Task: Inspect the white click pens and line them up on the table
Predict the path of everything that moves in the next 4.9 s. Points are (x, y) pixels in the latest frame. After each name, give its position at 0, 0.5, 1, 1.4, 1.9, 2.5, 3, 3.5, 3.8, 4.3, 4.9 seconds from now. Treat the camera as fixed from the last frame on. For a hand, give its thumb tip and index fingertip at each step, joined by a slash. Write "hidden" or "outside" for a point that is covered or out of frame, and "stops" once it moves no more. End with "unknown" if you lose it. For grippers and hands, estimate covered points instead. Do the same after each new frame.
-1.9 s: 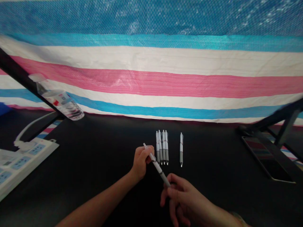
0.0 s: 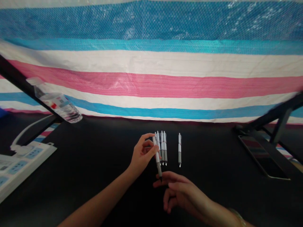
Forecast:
white click pen with grey grip: (158, 158) (156, 156) (155, 156) (155, 155) (154, 147) stops
white click pen with grey grip: (180, 149) (180, 149) (180, 149) (180, 149) (180, 149) (180, 149) (188, 152) (168, 169) (162, 172) (162, 175) (160, 173)
left hand: (160, 147)/(155, 136) (158, 145)/(153, 134) (158, 144)/(152, 134) (156, 143)/(151, 133) (152, 142)/(149, 131) (148, 150)/(154, 148) (167, 177)/(168, 175) (158, 162)/(160, 179) (144, 161)/(148, 181) (145, 161)/(145, 181) (141, 159)/(144, 179)
right hand: (168, 186)/(158, 179) (169, 192)/(158, 179) (169, 194)/(158, 180) (170, 193)/(158, 181) (168, 192)/(158, 186) (182, 163)/(171, 158) (192, 158)/(192, 155) (187, 168)/(185, 170) (179, 172)/(172, 181) (177, 181)/(171, 176) (182, 172)/(181, 189)

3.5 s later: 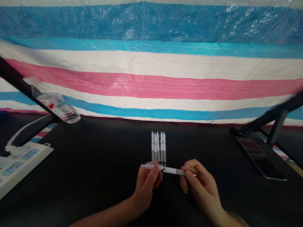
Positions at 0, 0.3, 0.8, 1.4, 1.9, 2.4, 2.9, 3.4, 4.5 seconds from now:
white click pen with grey grip: (167, 170) (161, 173) (161, 177) (159, 174) (158, 174) (158, 167) (159, 166) (158, 172) (155, 173)
left hand: (156, 163)/(159, 181) (143, 162)/(146, 182) (144, 162)/(143, 183) (140, 161)/(142, 180) (139, 160)/(142, 181) (135, 156)/(139, 177) (135, 154)/(139, 173) (139, 159)/(143, 180) (138, 156)/(141, 176)
right hand: (186, 169)/(183, 171) (178, 173)/(171, 182) (176, 182)/(170, 177) (180, 174)/(179, 190) (181, 172)/(179, 189) (186, 175)/(184, 173) (196, 171)/(195, 171) (179, 178)/(176, 174) (176, 178)/(174, 188)

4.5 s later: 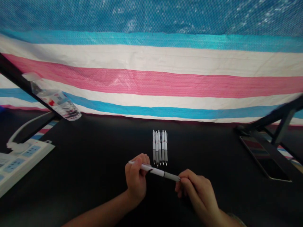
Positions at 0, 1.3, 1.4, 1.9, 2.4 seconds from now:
white click pen with grey grip: (157, 172) (151, 152) (151, 153) (152, 155) (151, 152)
left hand: (140, 155)/(142, 175) (151, 140)/(144, 128) (152, 141)/(146, 130) (154, 142)/(150, 134) (152, 139)/(147, 131)
right hand: (178, 177)/(176, 187) (169, 174)/(167, 181) stops

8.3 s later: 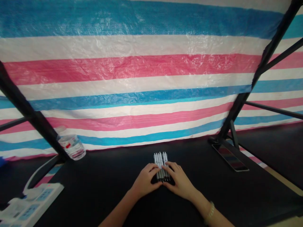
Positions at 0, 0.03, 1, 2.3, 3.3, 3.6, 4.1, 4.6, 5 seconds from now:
white click pen with grey grip: (156, 165) (156, 165) (156, 175) (158, 176) (157, 179) (157, 178) (157, 178) (153, 176) (151, 172)
left hand: (160, 183)/(163, 171) (160, 183)/(163, 171) (154, 172)/(158, 175) (159, 168)/(159, 169) (157, 167)/(159, 167) (157, 167)/(158, 166) (156, 166)/(158, 165) (151, 161)/(151, 161) (148, 158)/(148, 158)
right hand: (165, 183)/(161, 167) (166, 183)/(161, 167) (174, 169)/(172, 168) (159, 190)/(160, 199) (160, 188)/(156, 194) (160, 188)/(157, 193) (160, 190)/(156, 195) (161, 199)/(161, 202) (161, 201)/(161, 202)

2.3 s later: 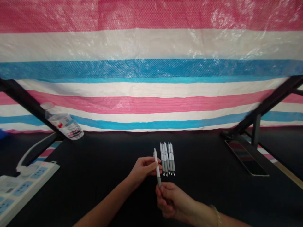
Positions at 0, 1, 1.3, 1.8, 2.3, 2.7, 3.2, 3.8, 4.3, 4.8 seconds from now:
white click pen with grey grip: (158, 169) (157, 173) (157, 171) (156, 171) (152, 168) (150, 164) (157, 171) (156, 170) stops
left hand: (160, 164)/(160, 163) (158, 163)/(160, 160) (158, 162)/(159, 160) (157, 161)/(159, 159) (151, 154)/(151, 152) (148, 151)/(148, 149) (158, 163)/(157, 162) (155, 160)/(155, 159) stops
right hand: (158, 188)/(158, 195) (159, 187)/(154, 190) (159, 187)/(155, 190) (160, 189)/(154, 192) (160, 201)/(159, 199) (160, 203)/(159, 199) (161, 194)/(160, 193) (160, 187)/(158, 191) (161, 181)/(156, 194) (160, 185)/(157, 191)

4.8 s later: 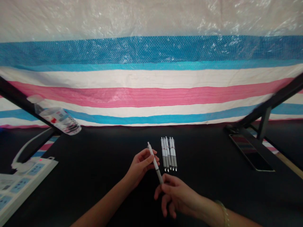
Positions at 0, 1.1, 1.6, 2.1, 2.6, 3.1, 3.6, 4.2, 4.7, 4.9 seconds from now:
white click pen with grey grip: (156, 165) (155, 165) (155, 166) (153, 162) (153, 163) (155, 154) (157, 154) stops
left hand: (156, 156)/(156, 154) (156, 156)/(155, 147) (157, 157)/(153, 144) (153, 152)/(148, 141) (154, 153)/(150, 142) (157, 148)/(156, 136) (157, 155)/(158, 149) (155, 169)/(162, 162) (158, 171)/(166, 167) (157, 170)/(165, 163)
right hand: (161, 182)/(158, 187) (164, 187)/(154, 190) (165, 194)/(152, 187) (160, 193)/(160, 199) (160, 193)/(161, 199) (169, 174)/(163, 170) (165, 173)/(162, 173) (165, 175)/(163, 175) (164, 175)/(163, 176) (167, 176)/(162, 175)

